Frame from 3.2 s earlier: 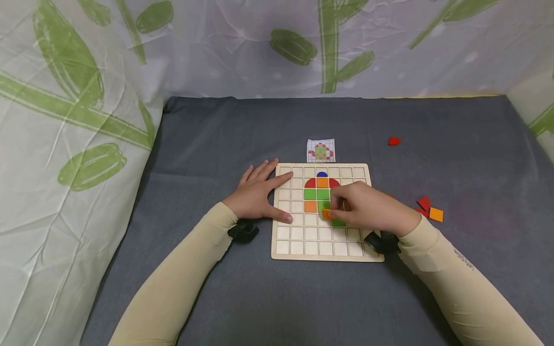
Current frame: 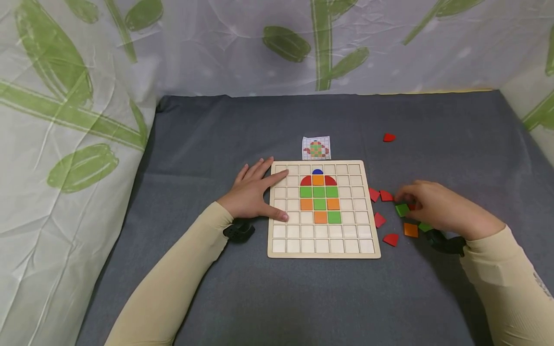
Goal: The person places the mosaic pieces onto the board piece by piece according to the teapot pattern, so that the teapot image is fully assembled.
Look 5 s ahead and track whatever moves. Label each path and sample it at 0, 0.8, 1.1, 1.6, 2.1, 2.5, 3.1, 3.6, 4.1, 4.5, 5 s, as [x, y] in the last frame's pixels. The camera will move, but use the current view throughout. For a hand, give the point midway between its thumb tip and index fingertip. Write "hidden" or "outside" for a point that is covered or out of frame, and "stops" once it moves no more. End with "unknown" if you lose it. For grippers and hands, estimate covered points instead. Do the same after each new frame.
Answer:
green square tile: [402, 210] [393, 212] [385, 212] [363, 209] [342, 207] [330, 209] [315, 210] [306, 215] stops
right hand: [390, 210] [385, 214] [378, 214] [357, 210] [338, 208] [326, 209] [311, 210] [302, 213] stops

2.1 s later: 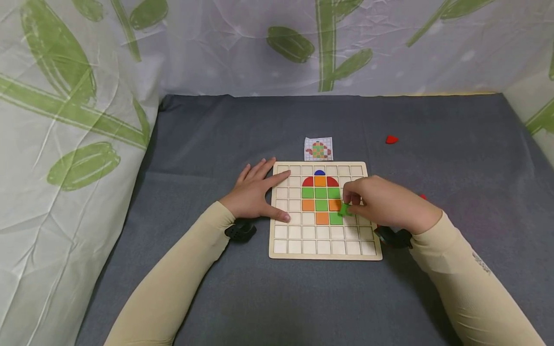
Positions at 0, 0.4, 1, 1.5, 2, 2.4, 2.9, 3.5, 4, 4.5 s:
green square tile: [345, 209] [332, 210] [317, 211] [308, 216] stops
right hand: [340, 209] [328, 210] [313, 211] [304, 214] [303, 214] [302, 217] [303, 215] [318, 212] [338, 211] [365, 209]

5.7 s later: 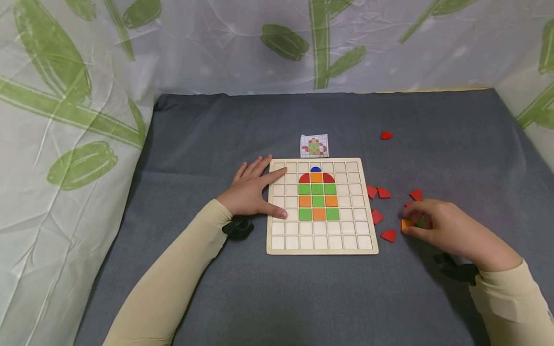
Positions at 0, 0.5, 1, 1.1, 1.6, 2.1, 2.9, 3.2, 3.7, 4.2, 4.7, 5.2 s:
orange square tile: [407, 225] [407, 226] [403, 227] [402, 227] [392, 219] [362, 212] [334, 224] stops
right hand: [392, 225] [394, 229] [391, 229] [390, 228] [383, 217] [354, 210] [328, 221] [327, 223] [328, 224] [331, 222] [345, 209] [371, 203]

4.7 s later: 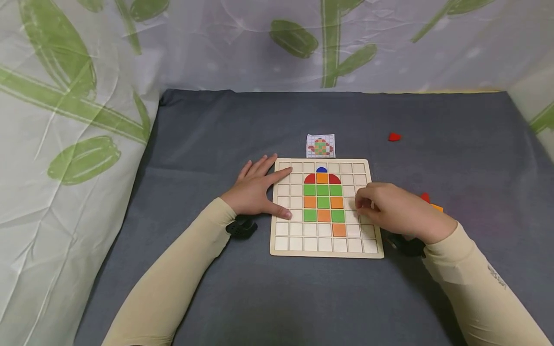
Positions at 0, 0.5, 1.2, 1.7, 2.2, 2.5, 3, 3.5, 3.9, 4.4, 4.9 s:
green square tile: [433, 227] [433, 227] [433, 227] [429, 226] [426, 226] [419, 227] [404, 227] [380, 209] [353, 205] [333, 215] [325, 226]
right hand: [351, 211] [377, 206] [402, 212] [413, 223] [413, 226] [406, 228] [394, 225] [376, 212] [350, 207] [333, 214] [324, 225]

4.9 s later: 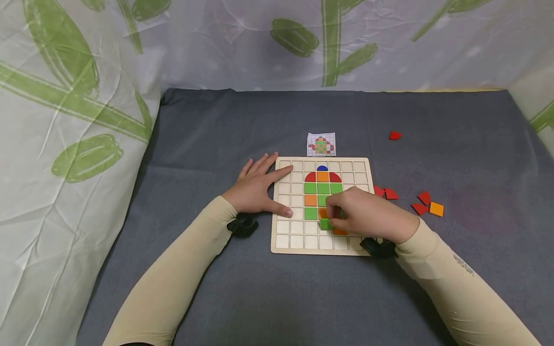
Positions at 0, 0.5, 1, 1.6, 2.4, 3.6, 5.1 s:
orange square tile: [436, 209] [436, 209] [436, 209] hidden hidden [432, 209] [368, 207]
right hand: [324, 223] [325, 225] [324, 225] [343, 206] [387, 199] [420, 209] [365, 209]

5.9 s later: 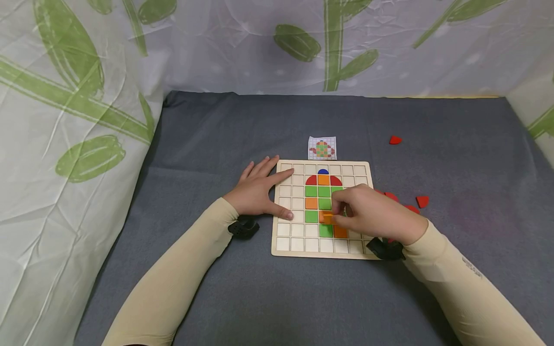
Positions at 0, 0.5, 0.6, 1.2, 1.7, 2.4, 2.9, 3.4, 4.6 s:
orange square tile: [328, 218] [313, 225] [312, 226] [310, 230] stops
red quarter-circle tile: [379, 196] [379, 196] [379, 196] [379, 196] [379, 196] [379, 196] [379, 196] [379, 194] [360, 189]
right hand: [328, 220] [312, 225] [311, 226] [309, 228] [311, 228] [346, 199] [369, 193] [367, 195] [352, 188]

